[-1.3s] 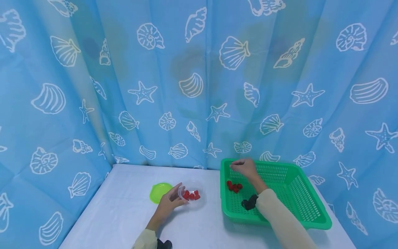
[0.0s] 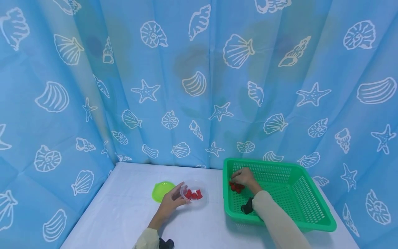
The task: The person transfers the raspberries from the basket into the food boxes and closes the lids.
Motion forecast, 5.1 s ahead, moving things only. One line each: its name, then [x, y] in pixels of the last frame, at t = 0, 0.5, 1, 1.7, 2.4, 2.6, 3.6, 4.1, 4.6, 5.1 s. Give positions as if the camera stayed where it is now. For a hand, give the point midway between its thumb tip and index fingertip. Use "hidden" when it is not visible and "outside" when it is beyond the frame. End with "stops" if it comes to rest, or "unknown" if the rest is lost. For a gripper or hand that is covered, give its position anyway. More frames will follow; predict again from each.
red raspberry: [231, 183] [232, 182] [233, 178] [231, 175] [231, 167] [229, 165] [204, 167] [193, 172] [188, 178] [186, 184]
right hand: [233, 177] [233, 177] [234, 172] [233, 171] [233, 164] [231, 162] [208, 164] [198, 168] [193, 173] [191, 179]

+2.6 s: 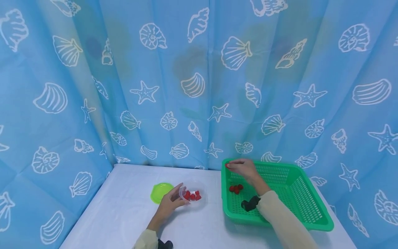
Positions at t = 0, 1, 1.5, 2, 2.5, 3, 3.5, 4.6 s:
red raspberry: [228, 165] [203, 167] [192, 173] [187, 179] [185, 185] [186, 189] [188, 189] hidden
right hand: [230, 162] [207, 164] [197, 169] [192, 174] [190, 180] [190, 183] [190, 185] [201, 166]

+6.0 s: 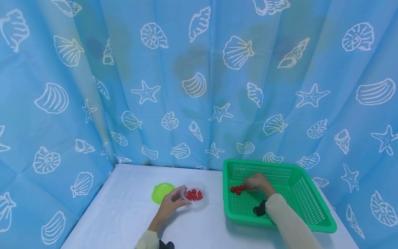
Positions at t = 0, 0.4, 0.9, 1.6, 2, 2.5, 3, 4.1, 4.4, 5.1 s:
red raspberry: [242, 187] [242, 188] [243, 188] [239, 178] [232, 170] [221, 162] [203, 165] [189, 186] [191, 188] [192, 189]
right hand: [246, 180] [244, 182] [244, 183] [241, 171] [234, 165] [224, 159] [208, 162] [192, 183] [194, 184] [193, 187]

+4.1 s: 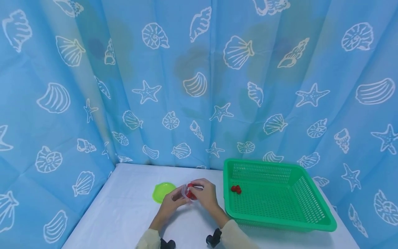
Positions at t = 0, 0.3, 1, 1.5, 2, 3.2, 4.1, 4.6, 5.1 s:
right hand: [193, 182] [194, 184] [194, 187] [194, 178] [209, 159] [242, 179] [241, 184] stops

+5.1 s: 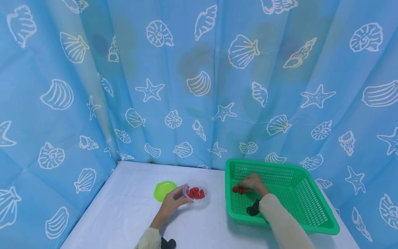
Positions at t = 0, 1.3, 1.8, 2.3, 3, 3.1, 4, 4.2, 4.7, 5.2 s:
red raspberry: [240, 187] [241, 177] [236, 166] [223, 163] [203, 170] [199, 173] [193, 189] stops
right hand: [241, 184] [243, 171] [238, 161] [225, 160] [206, 167] [203, 170] [196, 184] [197, 184] [196, 187] [196, 188]

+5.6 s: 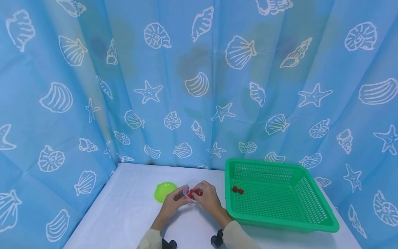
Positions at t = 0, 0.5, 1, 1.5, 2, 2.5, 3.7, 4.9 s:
red raspberry: [241, 191] [241, 191] [241, 191] [241, 191] [241, 191] [241, 191] [240, 190] [240, 179]
right hand: [195, 189] [192, 184] [207, 156] [233, 160] [237, 178] [237, 182] [237, 181] [240, 174]

